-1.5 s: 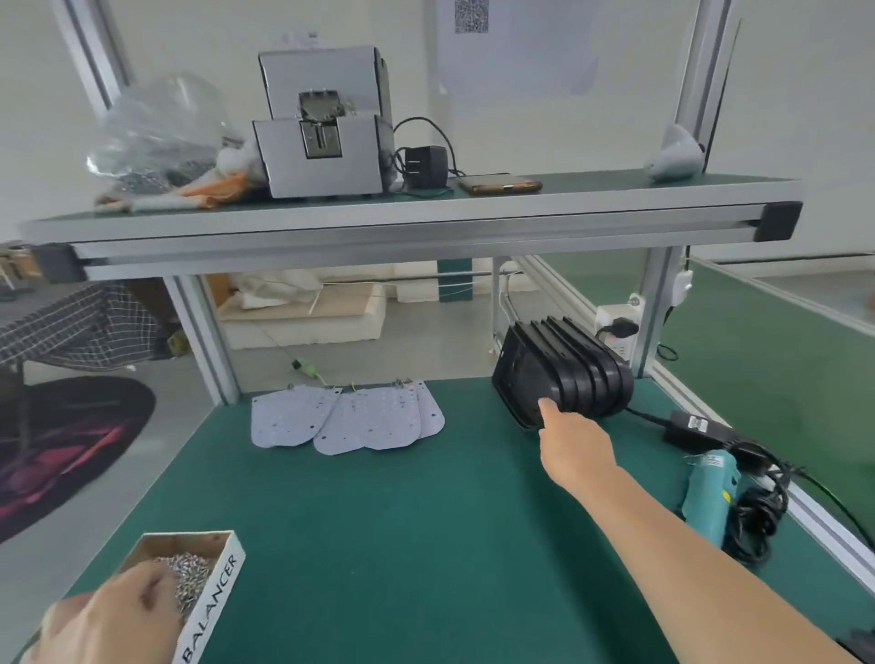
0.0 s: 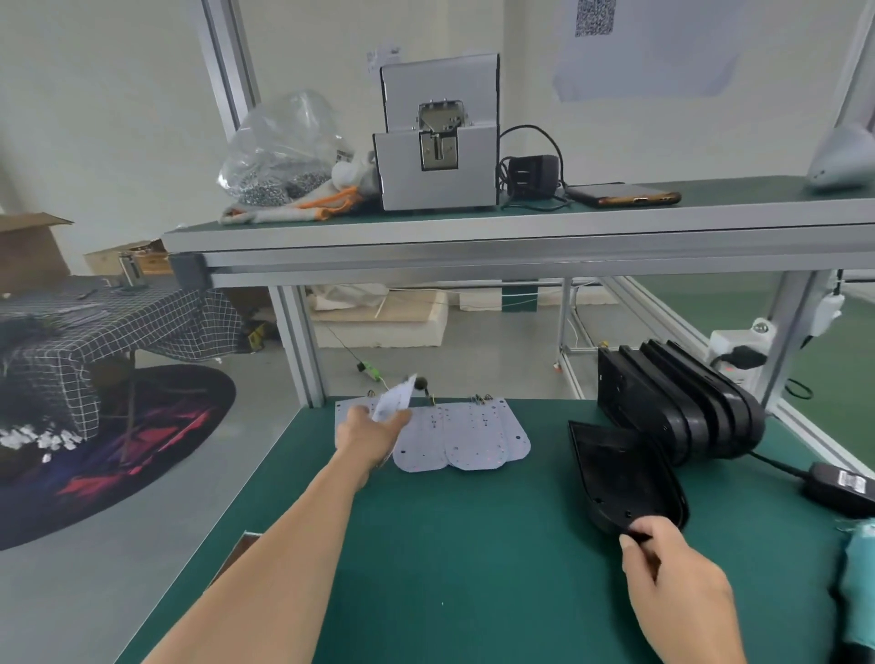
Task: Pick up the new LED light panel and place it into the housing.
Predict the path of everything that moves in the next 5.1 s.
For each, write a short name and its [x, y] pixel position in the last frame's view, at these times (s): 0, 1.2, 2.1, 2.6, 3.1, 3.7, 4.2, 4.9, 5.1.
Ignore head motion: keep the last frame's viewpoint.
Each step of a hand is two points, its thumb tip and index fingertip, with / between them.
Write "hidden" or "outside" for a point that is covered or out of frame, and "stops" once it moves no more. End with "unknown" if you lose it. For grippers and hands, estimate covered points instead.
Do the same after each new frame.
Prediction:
black taillight housing: [625, 476] outside outside outside outside outside outside outside outside
white LED panel with cable: [392, 403] outside [394, 579] [374, 623] [521, 587] [557, 614] [580, 658] [551, 641] outside
left hand: [406, 406]/[368, 405] outside [428, 550]/[470, 616] [381, 553]/[457, 510] [534, 574]/[542, 554] [563, 582]/[571, 553] [600, 638]/[601, 588] [565, 620]/[576, 577] [586, 638]/[590, 586]
right hand: [618, 537]/[624, 532] [724, 545]/[716, 532] outside [663, 511]/[622, 505] [677, 485]/[644, 507] [612, 502]/[606, 548] [647, 428]/[615, 464] [710, 385]/[679, 418] [661, 415]/[635, 449]

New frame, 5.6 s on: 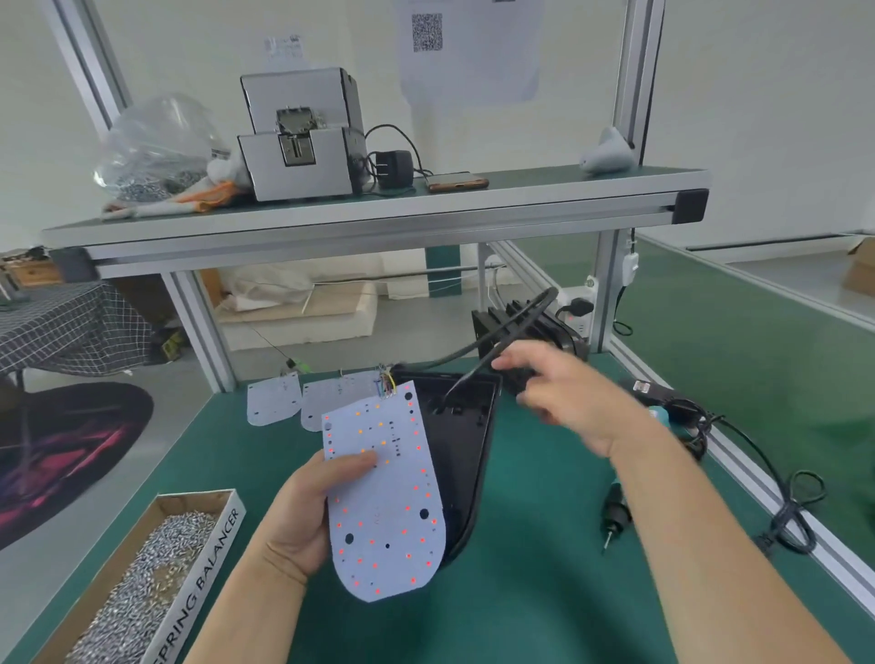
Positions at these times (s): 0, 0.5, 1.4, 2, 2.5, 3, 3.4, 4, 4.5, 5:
black taillight housing: [459, 463] [432, 447] [425, 538] [451, 501] [478, 527] [482, 506] [464, 513] [462, 512] [470, 531] [470, 538]
white LED panel with cable: [384, 493] [354, 476] [353, 509] [371, 467] [407, 507] [422, 505] [442, 517] [456, 541] [465, 555] [458, 555]
left hand: [370, 463]/[393, 446] [336, 448]/[364, 435] [353, 523]/[382, 500] [368, 482]/[392, 461] [409, 522]/[428, 485] [409, 482]/[422, 471] [430, 509]/[445, 493] [446, 530]/[468, 515] [459, 540]/[474, 532] [448, 540]/[470, 529]
right hand: [526, 401]/[496, 356] [543, 479]/[529, 478] [459, 332]/[452, 328] [444, 393]/[454, 398] [452, 350]/[441, 353] [468, 434]/[469, 439] [460, 449]/[467, 423] [474, 461]/[475, 451] [489, 470]/[469, 457] [494, 483]/[499, 490]

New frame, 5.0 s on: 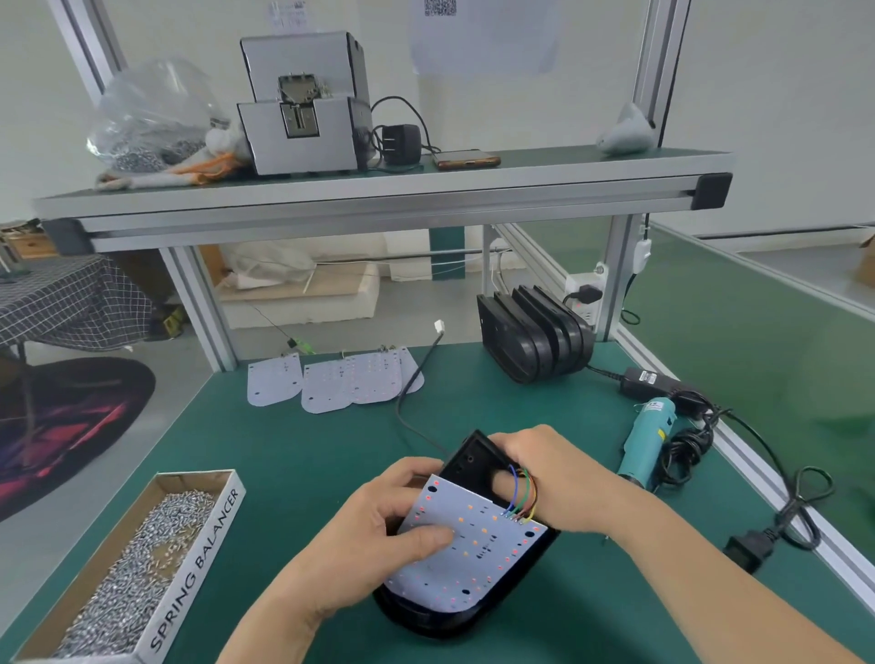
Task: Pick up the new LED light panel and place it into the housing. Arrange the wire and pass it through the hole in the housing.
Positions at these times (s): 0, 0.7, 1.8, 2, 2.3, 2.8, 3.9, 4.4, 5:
black taillight housing: [472, 527] [474, 526] [468, 539] [465, 528] [461, 522] [423, 567] [423, 558] [427, 552] [416, 526]
white LED panel with cable: [459, 544] [412, 530] [465, 504] [465, 519] [461, 519] [425, 571] [424, 555] [430, 549] [416, 523]
left hand: [450, 529]/[472, 518] [407, 491]/[422, 474] [419, 449]/[444, 462] [432, 459]/[429, 412] [425, 467]/[385, 398] [397, 492]/[401, 476] [405, 483]/[395, 470] [414, 476]/[398, 465] [398, 467]/[394, 445]
right hand: [497, 472]/[503, 479] [493, 398]/[445, 460] [468, 449]/[497, 448] [463, 468]/[497, 465] [490, 442]/[503, 371] [445, 482]/[456, 494] [443, 483]/[443, 469] [451, 463]/[443, 467] [446, 466]/[443, 457]

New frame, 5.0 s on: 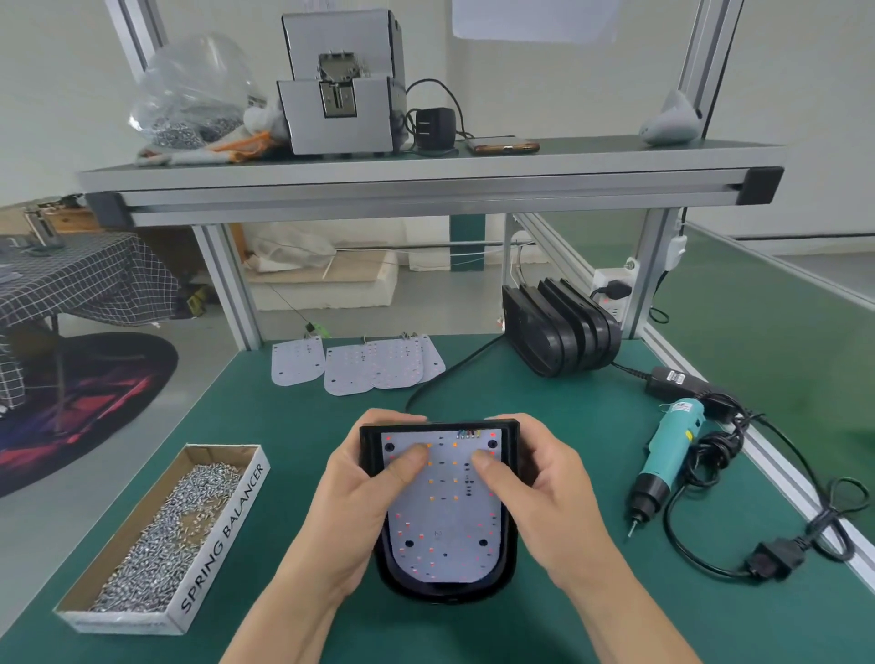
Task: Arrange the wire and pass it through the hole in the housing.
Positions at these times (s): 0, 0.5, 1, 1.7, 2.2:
black taillight housing: [443, 509] [432, 500] [381, 488] [408, 533] [445, 521]
white LED panel with cable: [443, 507] [432, 498] [389, 505] hidden hidden
left hand: [428, 450]/[422, 428] [422, 438]/[417, 417] [348, 460]/[356, 421] [474, 464]/[508, 393] [454, 453]/[432, 465]
right hand: [474, 453]/[472, 443] [489, 432]/[467, 419] [434, 470]/[441, 472] [454, 427]/[485, 463] [501, 432]/[517, 463]

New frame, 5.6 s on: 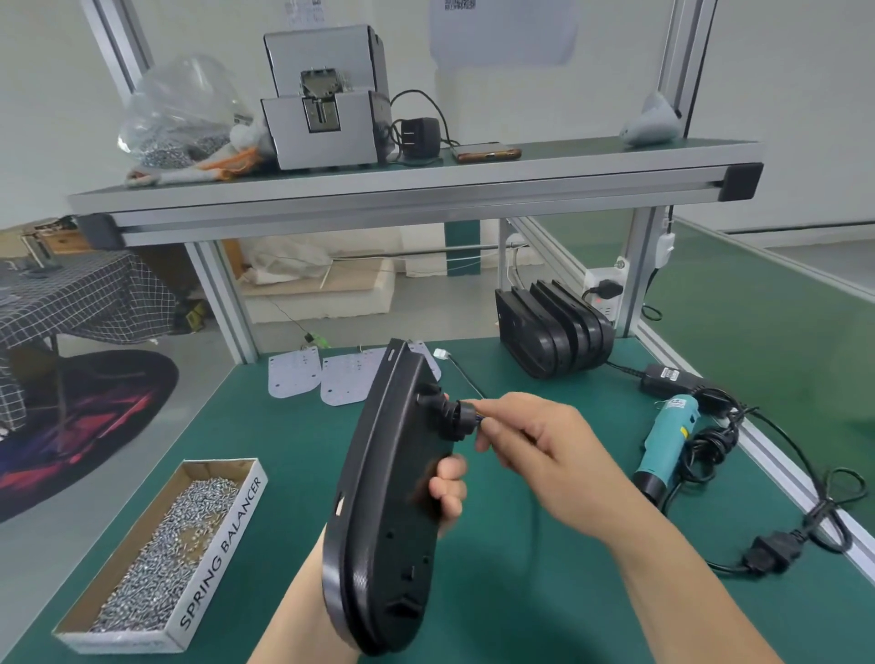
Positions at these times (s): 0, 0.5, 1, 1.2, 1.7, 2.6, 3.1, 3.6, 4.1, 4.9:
black taillight housing: hidden hidden [441, 505] [459, 506] [467, 546] [464, 524] stops
white LED panel with cable: hidden hidden hidden [456, 511] [466, 548] [463, 525] [464, 526] [470, 522] [474, 531] [474, 531]
right hand: [487, 418]/[449, 415] [467, 432]/[452, 412] [482, 443]/[470, 432] [508, 431]/[479, 427] [501, 475]/[495, 491] [552, 426]/[540, 417] [536, 412]/[519, 403] [495, 488]/[498, 451] [492, 487]/[510, 438] [489, 485]/[510, 432]

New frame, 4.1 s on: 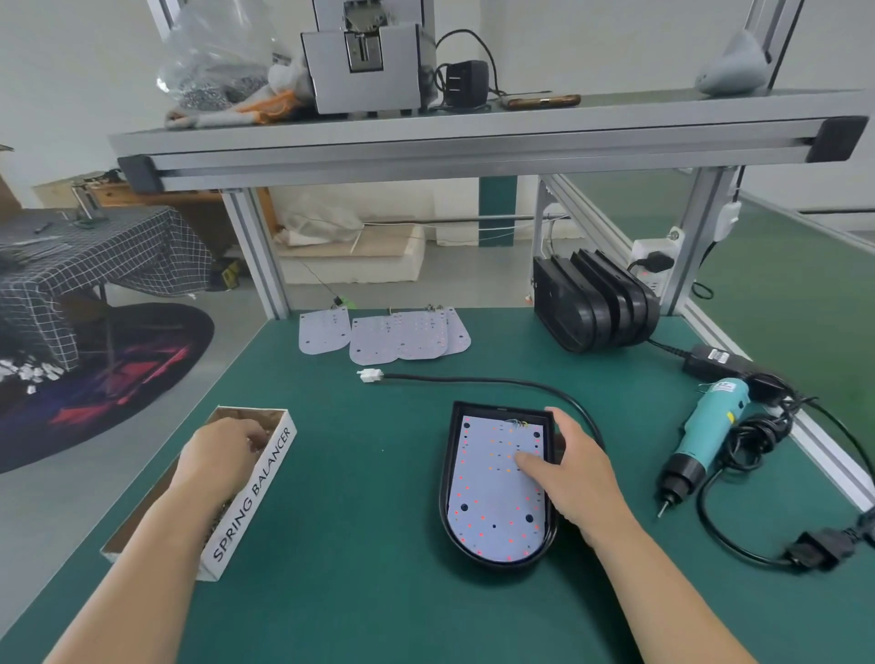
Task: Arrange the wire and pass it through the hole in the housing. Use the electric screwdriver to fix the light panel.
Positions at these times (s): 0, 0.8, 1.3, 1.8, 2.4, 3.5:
teal electric screwdriver: [703, 438] [703, 438] [708, 431] [702, 409] [645, 349] [641, 346]
left hand: [253, 451]/[272, 448] [321, 396]/[327, 383] [513, 435]/[515, 435] [513, 433]/[513, 436] [519, 458]/[533, 448] [512, 453]/[522, 443]
right hand: [519, 456]/[540, 410] [516, 454]/[541, 404] [661, 425]/[710, 417] [666, 390]/[670, 392] [611, 322]/[620, 325] [599, 324]/[610, 339]

